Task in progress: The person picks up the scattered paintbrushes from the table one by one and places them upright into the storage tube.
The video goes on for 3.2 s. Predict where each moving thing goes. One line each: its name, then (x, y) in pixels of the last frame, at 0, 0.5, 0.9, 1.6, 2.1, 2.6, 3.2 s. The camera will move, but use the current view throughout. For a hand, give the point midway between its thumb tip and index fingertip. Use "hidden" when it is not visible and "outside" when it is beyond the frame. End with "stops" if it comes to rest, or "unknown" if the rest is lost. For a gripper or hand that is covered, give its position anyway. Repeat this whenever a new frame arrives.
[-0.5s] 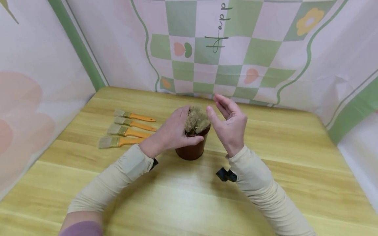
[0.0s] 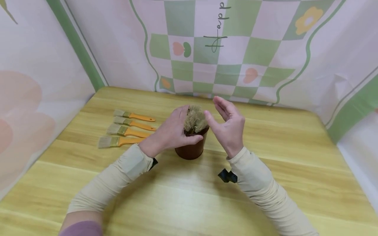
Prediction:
right hand: (218, 105) (217, 108) (220, 112) (220, 113) (213, 122) (205, 122) (198, 122)

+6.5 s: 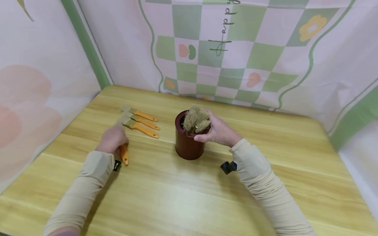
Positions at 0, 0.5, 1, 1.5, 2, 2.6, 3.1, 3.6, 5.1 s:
orange-handled paintbrush: hidden (120, 141) (118, 122) (109, 113) (108, 113) (110, 109) (115, 107) (128, 105) (166, 95)

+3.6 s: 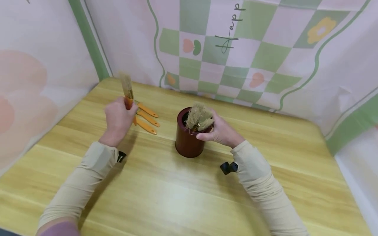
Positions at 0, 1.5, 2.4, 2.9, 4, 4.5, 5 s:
orange-handled paintbrush: (129, 99) (171, 90) (186, 94) (188, 106) (195, 108) stops
left hand: (139, 105) (182, 97) (196, 102) (198, 106) (182, 109) (181, 112) (181, 115)

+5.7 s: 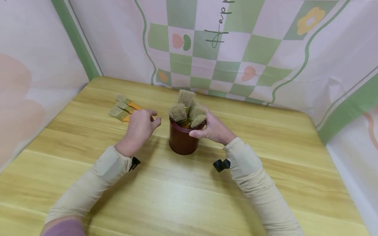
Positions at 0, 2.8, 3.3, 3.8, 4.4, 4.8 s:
orange-handled paintbrush: (126, 117) hidden hidden (121, 119) (134, 95) (143, 84)

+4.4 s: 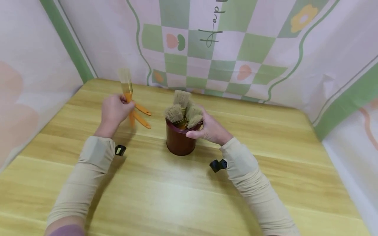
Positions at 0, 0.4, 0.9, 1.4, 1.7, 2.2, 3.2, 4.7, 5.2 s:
orange-handled paintbrush: (129, 97) (138, 86) (143, 84) (152, 79) (165, 79) (177, 90) (188, 119) stops
left hand: (138, 105) (147, 95) (152, 92) (164, 90) (176, 91) (186, 103) (188, 106) unknown

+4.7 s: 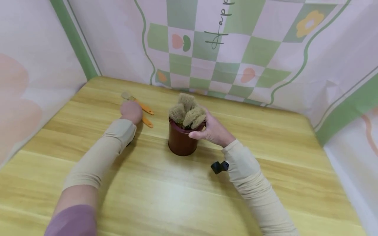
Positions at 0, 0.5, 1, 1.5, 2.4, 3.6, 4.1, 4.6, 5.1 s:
orange-handled paintbrush: hidden hidden (130, 109) (149, 96) (173, 96) (178, 95) (181, 97) (185, 100) (183, 115)

